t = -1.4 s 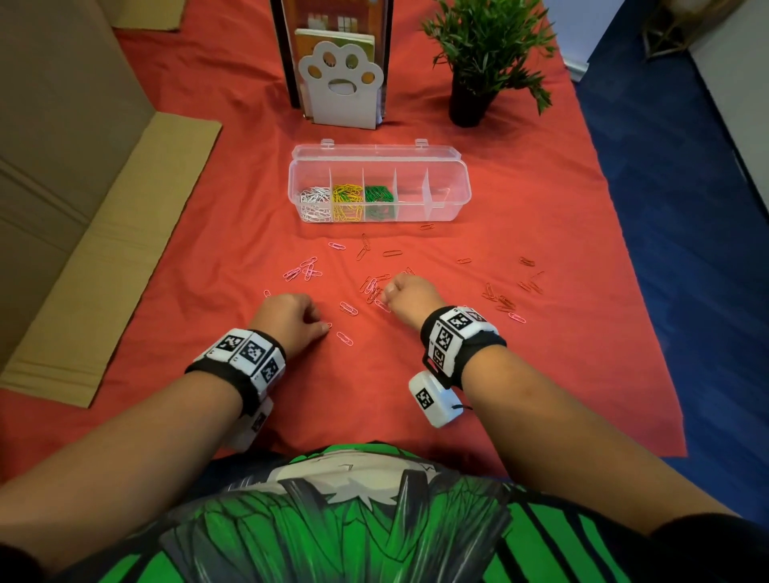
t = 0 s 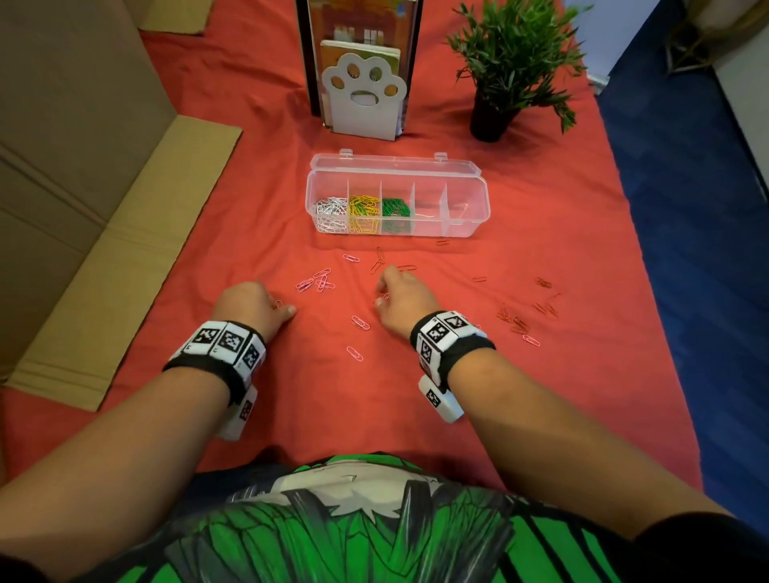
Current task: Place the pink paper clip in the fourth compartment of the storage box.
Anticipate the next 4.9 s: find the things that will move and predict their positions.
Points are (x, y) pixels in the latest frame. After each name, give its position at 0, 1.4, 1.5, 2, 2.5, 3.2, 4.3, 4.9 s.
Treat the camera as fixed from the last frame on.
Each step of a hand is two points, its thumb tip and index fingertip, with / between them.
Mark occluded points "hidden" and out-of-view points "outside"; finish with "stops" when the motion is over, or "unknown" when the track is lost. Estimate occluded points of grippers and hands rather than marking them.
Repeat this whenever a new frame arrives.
bunch of pink paper clips: hidden (429, 296) hidden hidden hidden (438, 293) hidden (437, 279)
left hand: (293, 305)/(272, 315) (309, 280)/(301, 287) (307, 277)/(305, 289) (305, 254)/(311, 269) (330, 282)/(319, 283) (315, 265)/(329, 272) (334, 263)/(352, 267) (352, 261)/(350, 256)
right hand: (381, 302)/(380, 292) (416, 281)/(416, 278) (412, 291)/(412, 285) (426, 303)/(418, 295) (410, 299)/(407, 290) (424, 277)/(424, 274) (404, 292)/(409, 286) (428, 262)/(419, 259)

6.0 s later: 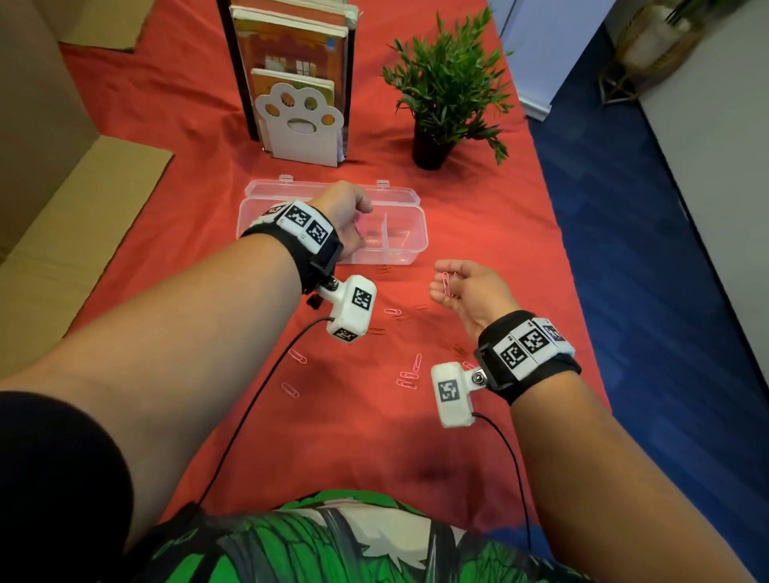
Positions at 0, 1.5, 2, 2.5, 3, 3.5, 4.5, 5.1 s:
left hand: (370, 213)/(376, 208) (248, 260)/(251, 259) (249, 261)/(251, 259) (250, 263)/(251, 260) (248, 263)/(250, 258) (257, 247)/(251, 253) (257, 243)/(258, 238) (258, 242)/(257, 238)
right hand: (452, 290)/(434, 268) (275, 249)/(286, 267) (309, 247)/(287, 234) (283, 249)/(295, 255) (351, 230)/(335, 223) (421, 262)/(412, 239) (372, 259)/(362, 266) (370, 264)/(354, 266)

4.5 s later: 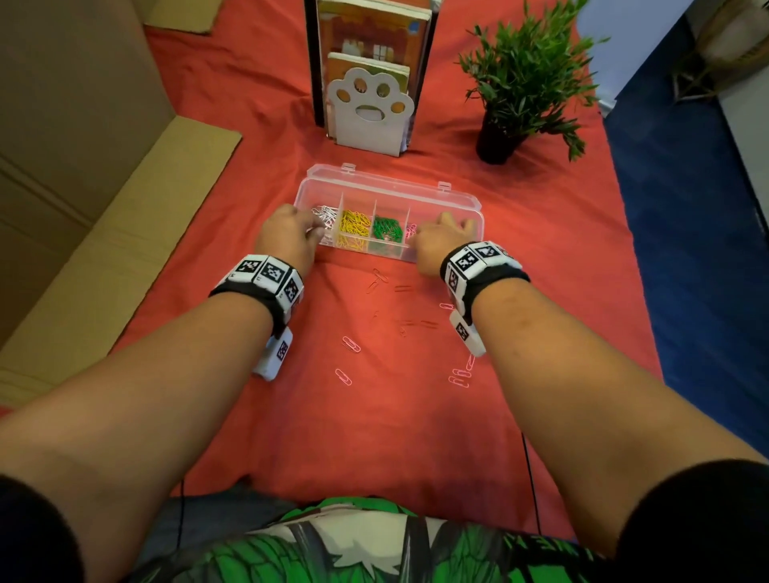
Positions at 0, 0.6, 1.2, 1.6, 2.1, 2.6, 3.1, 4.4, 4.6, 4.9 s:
bunch of pink paper clips: hidden hidden hidden hidden hidden hidden (354, 348) (389, 309) (410, 325) hidden
bunch of pink paper clips: (461, 374) (461, 374) (461, 374) (461, 374) (461, 374) (478, 366) (496, 357) hidden hidden hidden
left hand: (321, 230)/(321, 225) (321, 229)/(320, 225) (321, 228)/(319, 226) (322, 232)/(322, 215) (355, 355)/(359, 350) (348, 383)/(347, 379) (340, 335)/(360, 346) (385, 317)/(402, 309) (411, 318)/(424, 318) (452, 299)/(446, 305)
right hand: (433, 254)/(421, 260) (430, 259)/(412, 259) (409, 230)/(404, 233) (426, 207)/(411, 205) (481, 341)/(477, 344) (461, 388)/(465, 384) (504, 353)/(498, 350) (512, 346)/(500, 346) (470, 351)/(484, 348) (474, 348)/(466, 340)

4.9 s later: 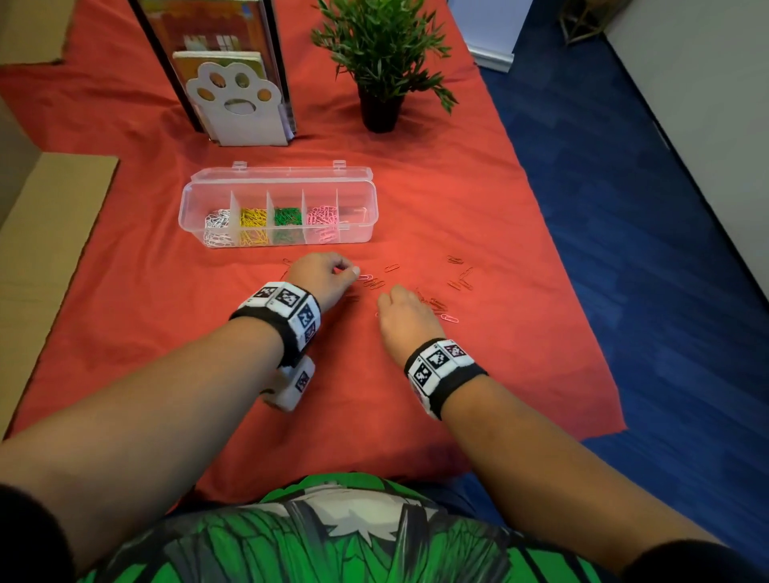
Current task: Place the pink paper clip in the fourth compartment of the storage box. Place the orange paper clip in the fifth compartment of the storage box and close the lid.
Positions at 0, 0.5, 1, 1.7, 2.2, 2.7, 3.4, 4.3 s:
left hand: (358, 265)/(355, 274) (361, 273)/(357, 275) (354, 280)/(354, 280) (338, 276)/(340, 268) (357, 277)/(355, 280) (303, 234)/(328, 234) (270, 233)/(278, 224) (278, 341)/(279, 331)
right hand: (391, 307)/(385, 302) (454, 304)/(445, 301) (462, 317)/(459, 304) (406, 312)/(406, 316) (399, 313)/(399, 308) (390, 246)/(366, 252) (355, 192)/(336, 183) (342, 305)/(325, 296)

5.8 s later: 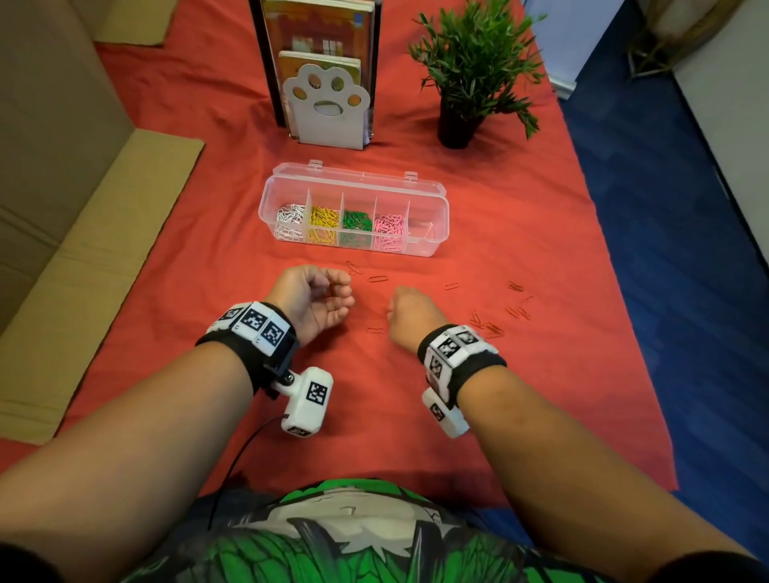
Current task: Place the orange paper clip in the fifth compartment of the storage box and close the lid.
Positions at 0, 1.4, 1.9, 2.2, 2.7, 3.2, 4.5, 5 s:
bunch of orange paper clips: hidden hidden hidden (349, 294) (372, 309) (397, 325) hidden (479, 328)
left hand: (330, 286)/(347, 283) (353, 255)/(349, 261) (353, 267)/(351, 275) (350, 280)/(364, 287) (379, 326)/(369, 317) (406, 315)/(410, 317) (468, 300)/(469, 305) (484, 308)/(500, 313)
right hand: (395, 311)/(394, 305) (435, 279)/(436, 275) (455, 298)/(450, 287) (437, 310)/(436, 305) (442, 313)/(441, 305) (536, 319)/(532, 314) (537, 313)/(530, 301) (543, 321)/(542, 323)

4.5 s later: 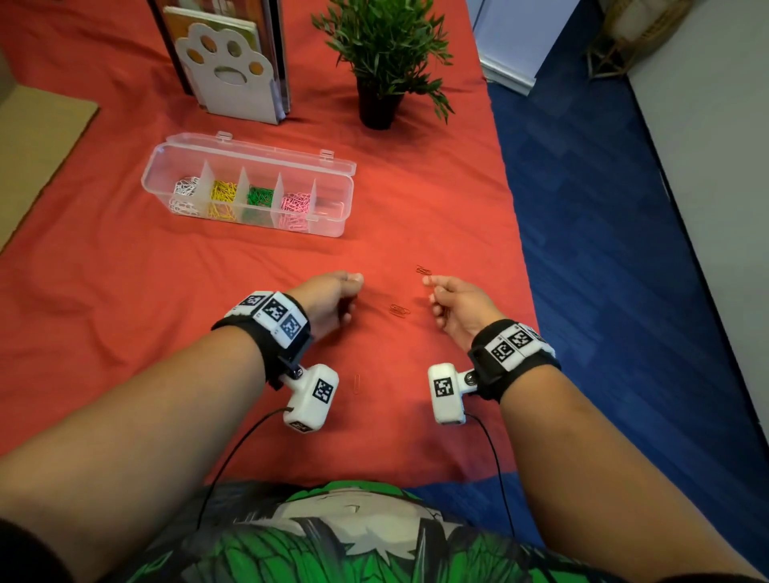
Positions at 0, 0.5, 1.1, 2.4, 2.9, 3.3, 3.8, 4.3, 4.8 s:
bunch of orange paper clips: hidden (367, 307) hidden hidden hidden (222, 324) (210, 269) (199, 219) (299, 211)
bunch of orange paper clips: hidden hidden hidden (410, 305) (395, 325) (376, 306) (346, 256) (316, 207) hidden
left hand: (362, 279)/(358, 285) (375, 287)/(386, 292) (400, 310)/(394, 301) (349, 388)/(357, 380) (345, 385)/(342, 380) (217, 310)/(241, 310) (167, 256)/(174, 271) (189, 175)/(221, 200) (303, 165)/(325, 195)
right hand: (435, 295)/(426, 282) (443, 304)/(440, 305) (440, 295)/(436, 297) (404, 289)/(405, 297) (382, 305)/(374, 306) (366, 290)/(350, 283) (305, 263)/(287, 261) (342, 181)/(344, 171) (335, 235)/(340, 224)

